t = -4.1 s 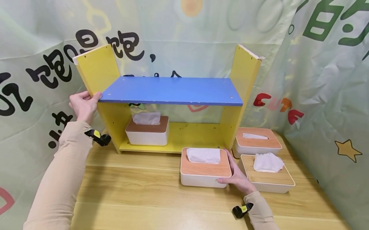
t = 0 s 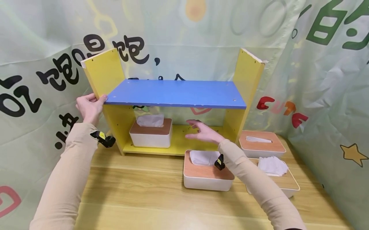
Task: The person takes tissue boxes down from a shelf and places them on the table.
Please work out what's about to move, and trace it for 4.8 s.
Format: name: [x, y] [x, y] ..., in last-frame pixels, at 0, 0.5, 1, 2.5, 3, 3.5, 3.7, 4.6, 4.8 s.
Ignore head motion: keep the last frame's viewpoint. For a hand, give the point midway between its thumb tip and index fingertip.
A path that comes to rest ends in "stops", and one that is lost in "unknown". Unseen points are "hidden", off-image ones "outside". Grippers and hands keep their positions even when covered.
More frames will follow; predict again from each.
right hand: [189, 129] [181, 128] [172, 128] [170, 127] [170, 129] [169, 128] [168, 128] [167, 122] [167, 121]

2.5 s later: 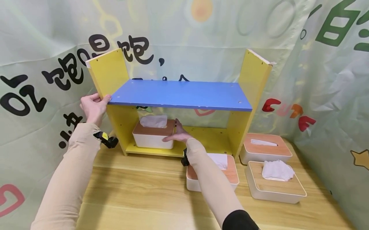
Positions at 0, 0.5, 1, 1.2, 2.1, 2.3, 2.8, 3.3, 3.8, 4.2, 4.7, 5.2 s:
right hand: [173, 128] [173, 130] [173, 129] [172, 129] [171, 123] [170, 122] [171, 121] [172, 119] [173, 118] [175, 120] [176, 124] [176, 130]

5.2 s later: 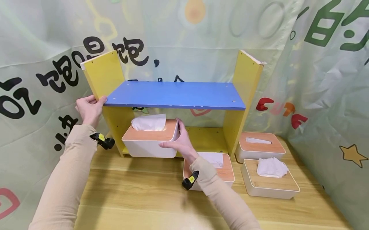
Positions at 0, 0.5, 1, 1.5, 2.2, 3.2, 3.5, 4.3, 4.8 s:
white tissue box with wooden lid: [150, 137] [147, 144] [145, 151] [143, 156] [141, 161] [142, 167] stops
right hand: [172, 130] [169, 137] [166, 145] [164, 150] [160, 155] [161, 161] [163, 162] [165, 161] [166, 159]

